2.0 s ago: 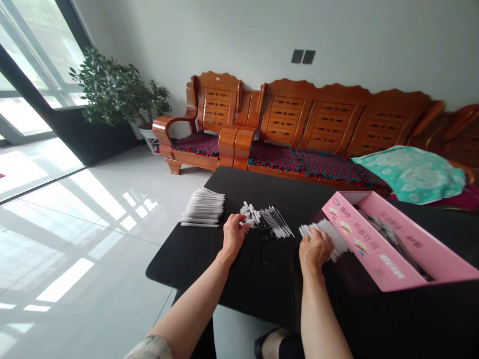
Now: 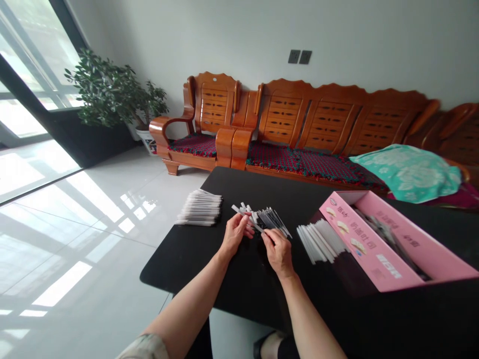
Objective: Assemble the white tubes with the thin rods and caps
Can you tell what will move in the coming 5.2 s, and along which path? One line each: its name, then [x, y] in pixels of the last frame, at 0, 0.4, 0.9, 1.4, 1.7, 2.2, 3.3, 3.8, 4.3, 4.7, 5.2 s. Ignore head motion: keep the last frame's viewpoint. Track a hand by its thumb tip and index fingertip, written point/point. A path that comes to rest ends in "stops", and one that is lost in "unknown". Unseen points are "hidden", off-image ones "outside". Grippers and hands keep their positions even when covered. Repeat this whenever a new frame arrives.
white pen tube: [248, 218] [245, 220] [245, 220] [245, 220] [244, 219] [245, 220] [239, 217] [233, 213] [252, 226] [256, 236] [260, 240]
thin refill rod: hidden hidden hidden hidden hidden hidden [254, 229] [300, 219] [275, 220] hidden hidden
left hand: [249, 217]/[251, 217] [246, 216]/[250, 220] [246, 215]/[248, 219] [246, 215]/[249, 220] [245, 215]/[248, 219] [246, 215]/[248, 220] [241, 212]/[244, 216] [240, 213]/[242, 215] [252, 222]/[254, 222] [245, 215]/[250, 218] [254, 222]/[259, 229]
right hand: [266, 235]/[261, 233] [263, 236]/[259, 239] [263, 235]/[257, 239] [261, 235]/[259, 238] [261, 235]/[258, 236] [259, 235]/[260, 235] [264, 234]/[260, 232] [311, 234]/[308, 236] [278, 230]/[277, 225] [261, 237]/[256, 240] [260, 235]/[254, 246]

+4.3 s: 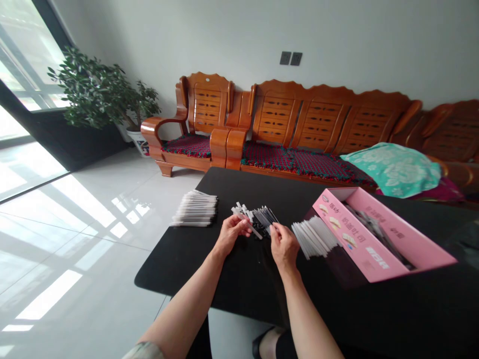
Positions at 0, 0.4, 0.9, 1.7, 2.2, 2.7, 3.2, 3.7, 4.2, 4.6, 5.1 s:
white pen tube: [248, 224] [251, 234] [255, 238] [257, 238] [258, 247] [270, 226] [313, 229] [310, 232] hidden hidden hidden
small white cap: hidden hidden hidden hidden [249, 229] [238, 215] [237, 218] [238, 216] hidden hidden hidden
left hand: [248, 221]/[249, 220] [240, 214]/[245, 216] [250, 220]/[255, 227] [250, 219]/[253, 226] [252, 223]/[255, 231] [237, 212]/[241, 216] [241, 217]/[240, 218] [241, 218]/[240, 216] [229, 220]/[230, 216] [201, 226]/[204, 222] [205, 227]/[207, 226]
right hand: [273, 227]/[272, 223] [257, 235]/[252, 238] [256, 233]/[250, 244] [257, 233]/[251, 242] [257, 237]/[247, 246] [271, 229]/[265, 223] [313, 232]/[310, 226] [314, 234]/[311, 231] [285, 228]/[281, 229] stops

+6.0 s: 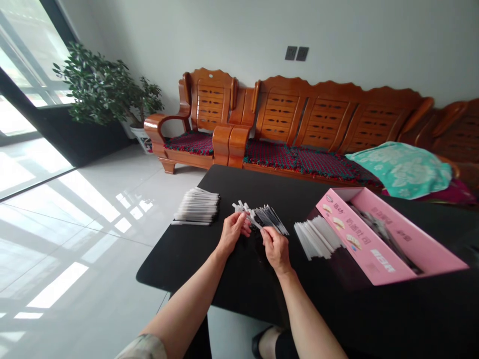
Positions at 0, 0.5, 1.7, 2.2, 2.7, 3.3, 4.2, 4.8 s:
white pen tube: [249, 218] [243, 218] [242, 219] [243, 218] [242, 219] [230, 213] [223, 209] [251, 227]
thin refill rod: hidden hidden hidden hidden hidden [253, 228] [275, 222] hidden
left hand: [246, 215]/[249, 218] [243, 213]/[245, 217] [243, 213]/[246, 218] [243, 213]/[245, 217] [242, 212]/[245, 217] [235, 209]/[237, 214] [227, 207]/[231, 209] [241, 214]/[247, 214]
right hand: [264, 231]/[260, 233] [260, 233]/[257, 238] [259, 233]/[258, 236] [257, 234]/[258, 233] [257, 234]/[258, 236] [262, 232]/[263, 236] [286, 231]/[284, 234] [262, 232]/[257, 239]

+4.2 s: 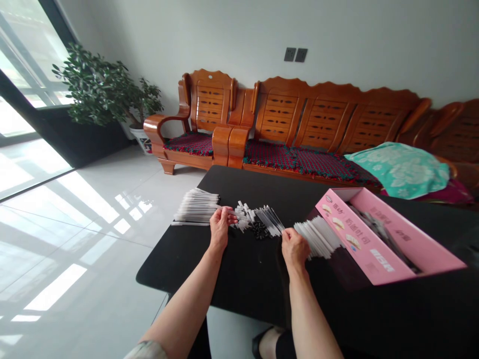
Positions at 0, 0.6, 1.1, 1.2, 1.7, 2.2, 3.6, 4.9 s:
white pen tube: [224, 209] [252, 227] [256, 231] [255, 231] [255, 231] [258, 237] [308, 232] hidden
white pen tube: [190, 223] [190, 223] [190, 223] [190, 223] [190, 223] [190, 223] [190, 223] [194, 236]
small white cap: hidden hidden hidden hidden hidden [249, 222] [238, 216] hidden
left hand: [227, 207]/[231, 209] [242, 214]/[247, 214] [249, 218]/[254, 222] [247, 217]/[252, 221] [248, 217]/[253, 221] [249, 218]/[252, 222] [240, 216]/[239, 215] [212, 230]/[213, 231]
right hand: [286, 231]/[284, 234] [262, 232]/[258, 239] [258, 233]/[253, 241] [256, 233]/[253, 239] [257, 233]/[252, 238] [259, 234]/[253, 244] [307, 232]/[304, 227] [291, 228]/[289, 226]

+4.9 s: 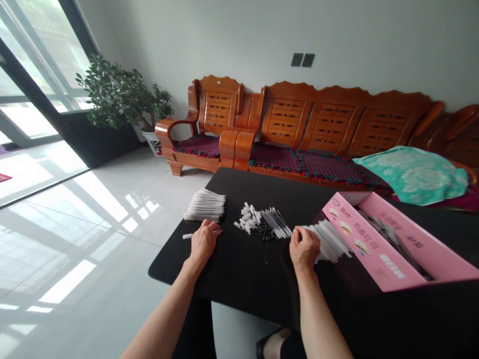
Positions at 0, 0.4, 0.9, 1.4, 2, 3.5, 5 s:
white pen tube: [202, 234] [246, 219] [251, 216] [248, 216] [248, 217] [244, 215] [259, 224]
left hand: [219, 230]/[220, 231] [260, 226]/[264, 227] [249, 214]/[252, 219] [249, 214]/[251, 217] [249, 214]/[251, 217] [245, 212]/[247, 216] [256, 220]/[258, 216]
right hand: [297, 230]/[295, 228] [268, 231]/[263, 234] [267, 232]/[264, 231] [265, 233]/[262, 234] [264, 233]/[262, 235] [270, 231]/[269, 231] [266, 232]/[261, 225]

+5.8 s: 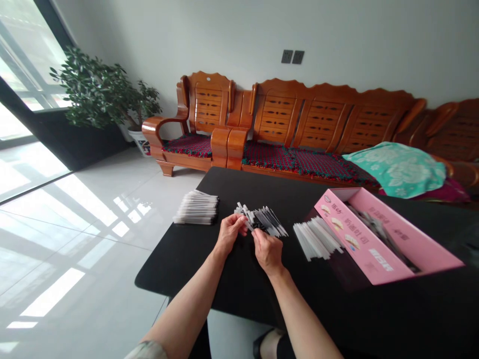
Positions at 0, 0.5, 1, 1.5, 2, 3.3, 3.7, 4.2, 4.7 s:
white pen tube: [251, 228] [252, 231] [256, 235] [261, 247] [257, 241] [274, 225] [317, 231] [308, 230] hidden
small white cap: hidden hidden hidden [249, 225] [247, 222] [242, 217] [238, 220] [237, 217] hidden
left hand: [246, 217]/[247, 221] [246, 218]/[249, 222] [248, 220]/[251, 223] [249, 222]/[252, 225] [247, 220]/[250, 223] [244, 218]/[245, 217] [241, 220]/[240, 220] [240, 223]/[240, 217] [220, 216]/[223, 208]
right hand: [254, 234]/[252, 237] [256, 235]/[251, 242] [258, 234]/[249, 240] [258, 235]/[247, 242] [257, 233]/[246, 239] [277, 229]/[273, 222] [318, 233]/[315, 227] [302, 230]/[301, 223] [284, 229]/[283, 226]

